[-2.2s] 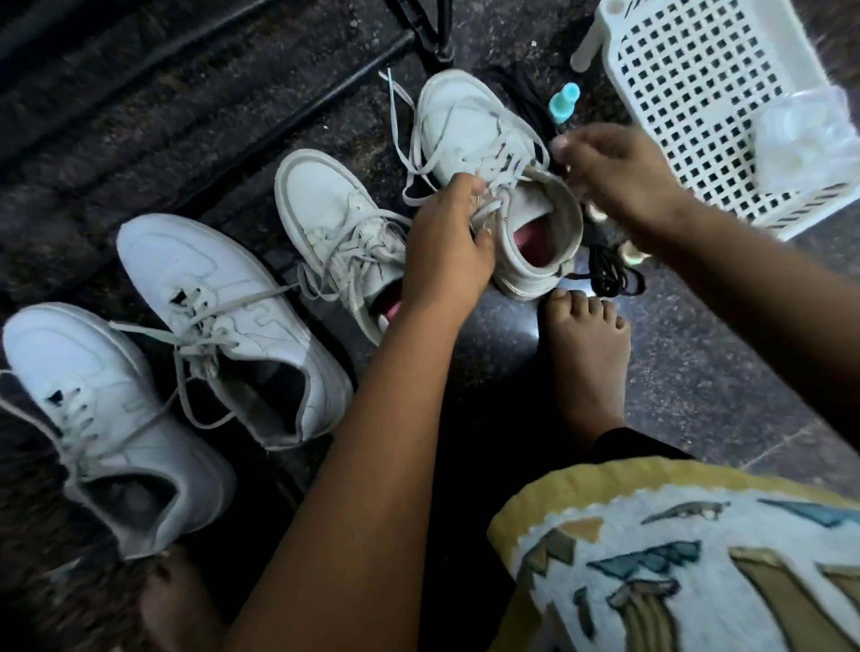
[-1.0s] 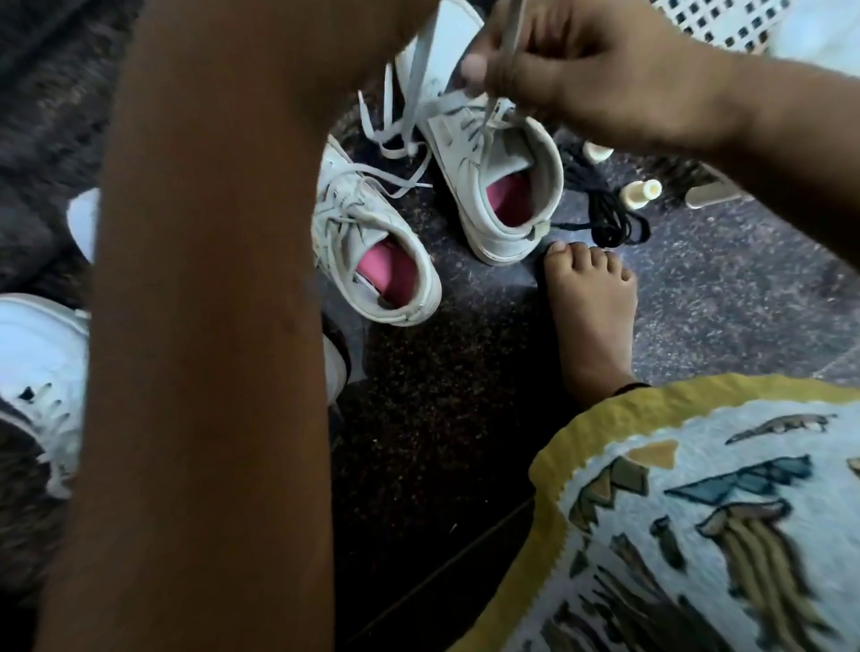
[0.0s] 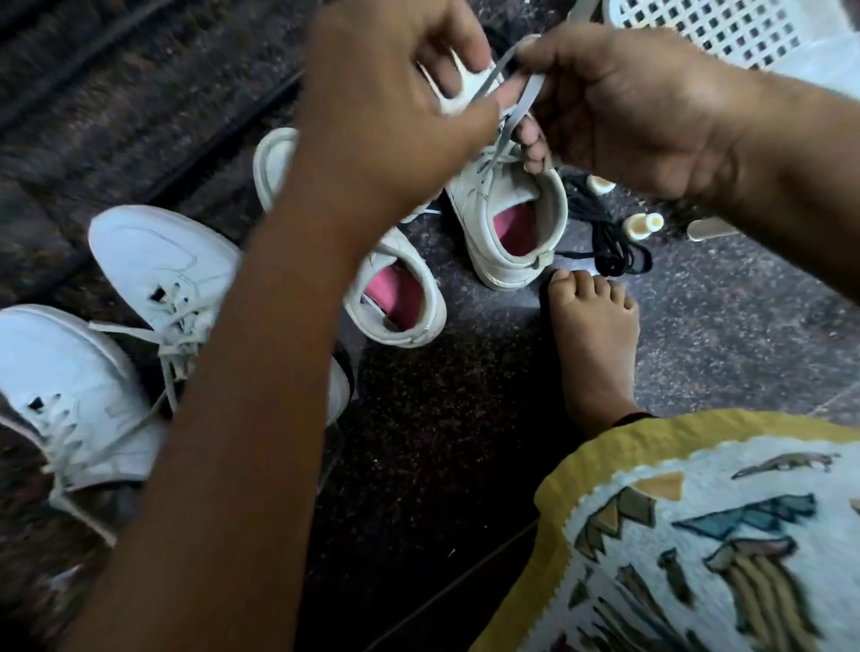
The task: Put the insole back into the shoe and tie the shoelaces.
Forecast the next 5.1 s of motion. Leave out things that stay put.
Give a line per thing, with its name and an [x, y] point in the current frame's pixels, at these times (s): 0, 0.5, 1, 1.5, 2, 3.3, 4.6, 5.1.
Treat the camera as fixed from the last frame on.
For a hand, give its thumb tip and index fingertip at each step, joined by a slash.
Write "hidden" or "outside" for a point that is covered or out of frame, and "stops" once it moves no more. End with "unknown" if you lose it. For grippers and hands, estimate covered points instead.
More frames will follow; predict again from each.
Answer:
white shoelace of pink-insole sneaker: hidden [511, 123] [503, 82] [487, 146] [484, 153] [486, 155] [494, 120] [482, 124]

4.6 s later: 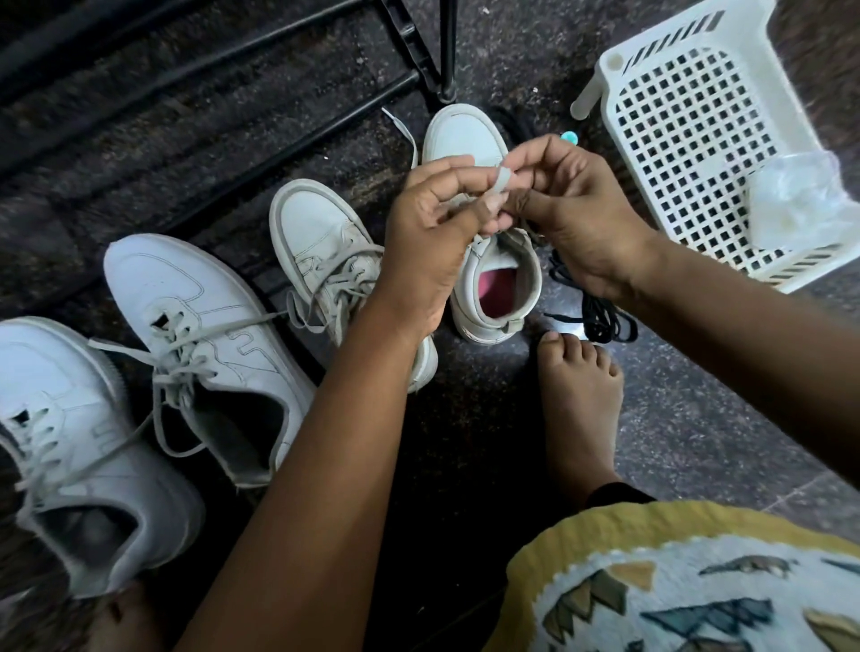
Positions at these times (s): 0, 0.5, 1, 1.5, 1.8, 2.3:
white shoelace of pink-insole sneaker: [494, 199] [483, 201] [487, 228] [488, 215] [488, 212] [477, 220]
left hand: [495, 201]/[501, 179] [497, 214]/[464, 192] [525, 200]/[496, 199] [483, 194]/[488, 217] [485, 184]/[494, 195] [408, 201]/[416, 184]
right hand: [495, 195]/[500, 169] [499, 208]/[481, 177] [506, 204]/[504, 216] [550, 347]/[557, 316] [503, 203]/[504, 196] [567, 207]/[593, 171]

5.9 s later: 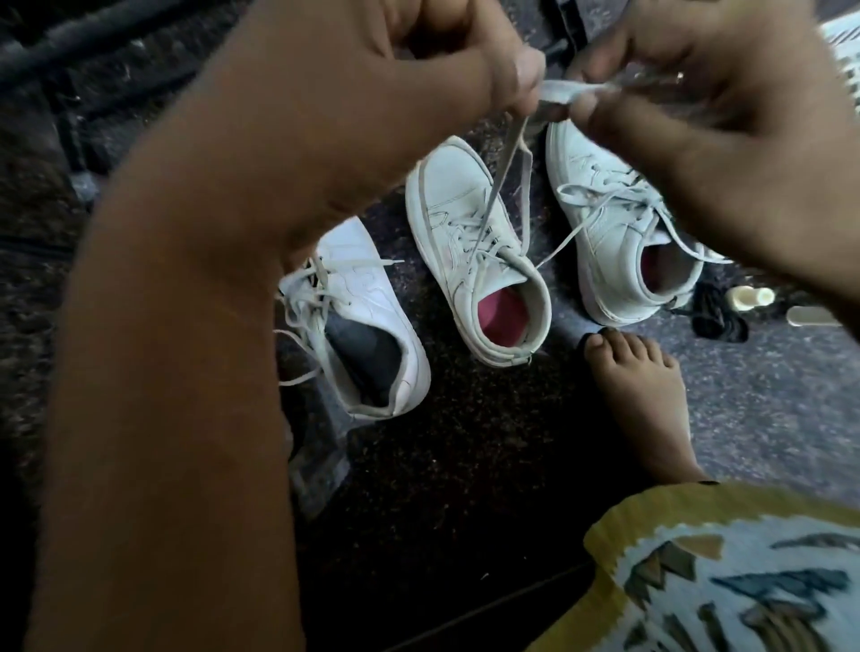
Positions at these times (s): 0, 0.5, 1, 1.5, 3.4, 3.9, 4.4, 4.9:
white shoelace of pink-insole sneaker: hidden [486, 196] [507, 143] [508, 204] [474, 187] [474, 204] [475, 218] [479, 255]

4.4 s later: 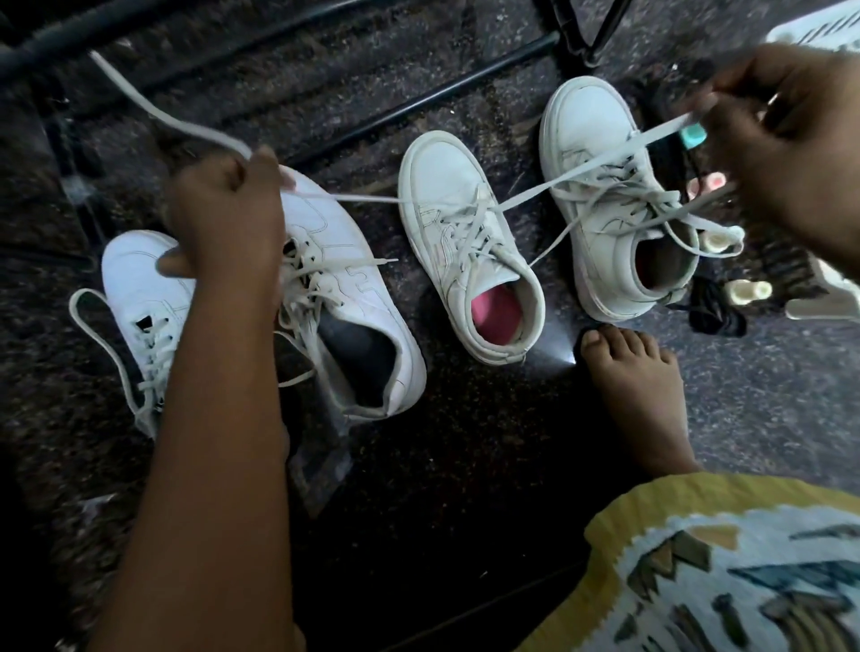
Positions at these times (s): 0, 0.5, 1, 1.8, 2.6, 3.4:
white shoelace of pink-insole sneaker: [468, 215] [473, 252] [481, 248] [473, 253] [471, 227] [474, 224]
left hand: [268, 145]/[291, 182] [287, 248]/[215, 265] [452, 271]/[452, 257] [415, 232]/[409, 254] [453, 136]/[476, 177] [504, 186]/[479, 165]
right hand: [599, 363]/[604, 336] [598, 362]/[601, 335] [526, 244]/[509, 228] [554, 191]/[561, 210] [505, 151]/[481, 146] [487, 228]/[485, 139]

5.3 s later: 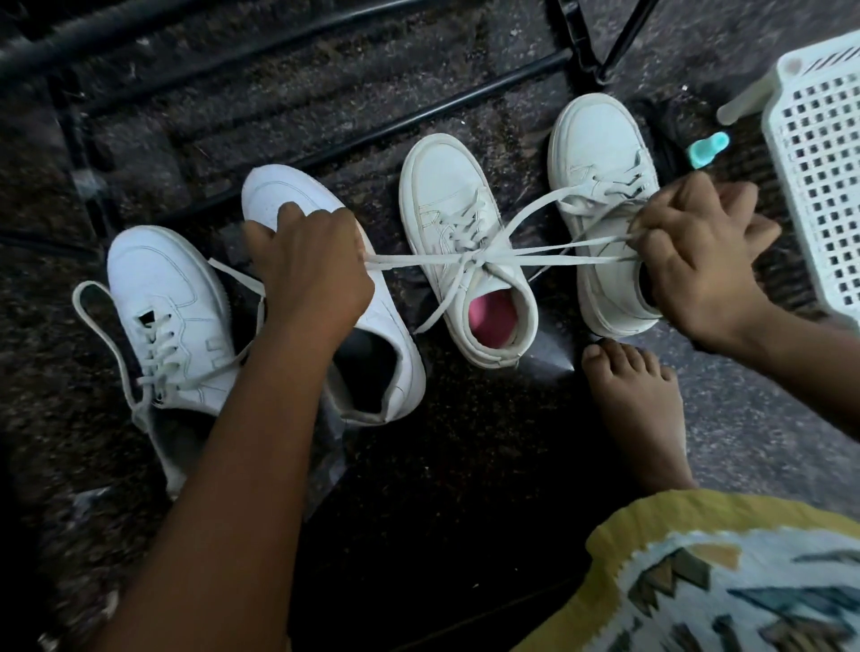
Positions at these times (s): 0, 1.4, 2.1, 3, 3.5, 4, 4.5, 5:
white shoelace of pink-insole sneaker: [476, 255] [450, 256] stops
white shoelace of dark-insole sneaker: [239, 276] [301, 305] [301, 320] [286, 295] [295, 285] [300, 277] [301, 284] [307, 283]
left hand: [341, 244]/[353, 245] [258, 354]/[246, 289] [262, 351]/[259, 354] [253, 270]/[267, 258] [237, 262]/[182, 194] [302, 300]/[309, 297] [302, 303]/[292, 320] [334, 355]/[321, 375]
right hand: [650, 288]/[621, 280] [347, 298]/[327, 252] [360, 279]/[363, 273] [295, 316]/[296, 308] [309, 293]/[308, 304] [305, 271]/[309, 300] [323, 268]/[331, 283] [344, 220]/[355, 234]

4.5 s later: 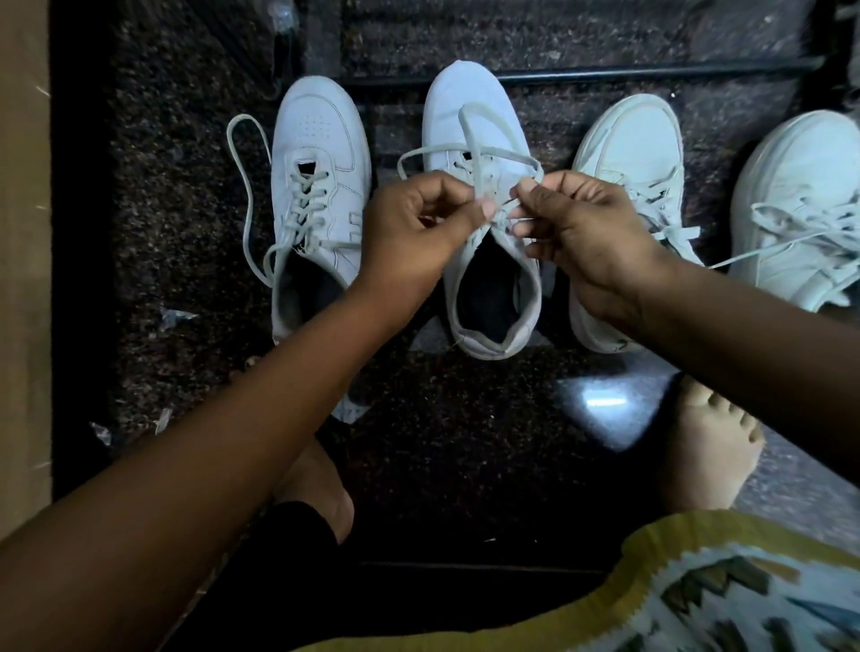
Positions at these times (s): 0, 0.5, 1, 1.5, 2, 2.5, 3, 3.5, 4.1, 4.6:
white shoelace of dark-insole sneaker: [486, 188] [482, 192] [478, 195] [532, 222] [482, 218] [482, 227] [487, 230] [481, 225] [495, 205] [490, 198]
left hand: [486, 205]/[476, 217] [487, 269]/[466, 284] [446, 187]/[442, 195] [473, 217]/[541, 215] [440, 222]/[426, 208] [355, 218]/[334, 174] [459, 217]/[445, 227] [443, 152]/[453, 181] [516, 163]/[533, 133] [507, 171]/[468, 132]
right hand: [514, 180]/[522, 196] [540, 144]/[553, 160] [545, 172]/[562, 141] [662, 114]/[661, 118] [764, 119]/[746, 108] [528, 241]/[531, 218] [531, 232]/[541, 242] [584, 131]/[577, 169] [520, 142]/[549, 121] [526, 178]/[515, 147]

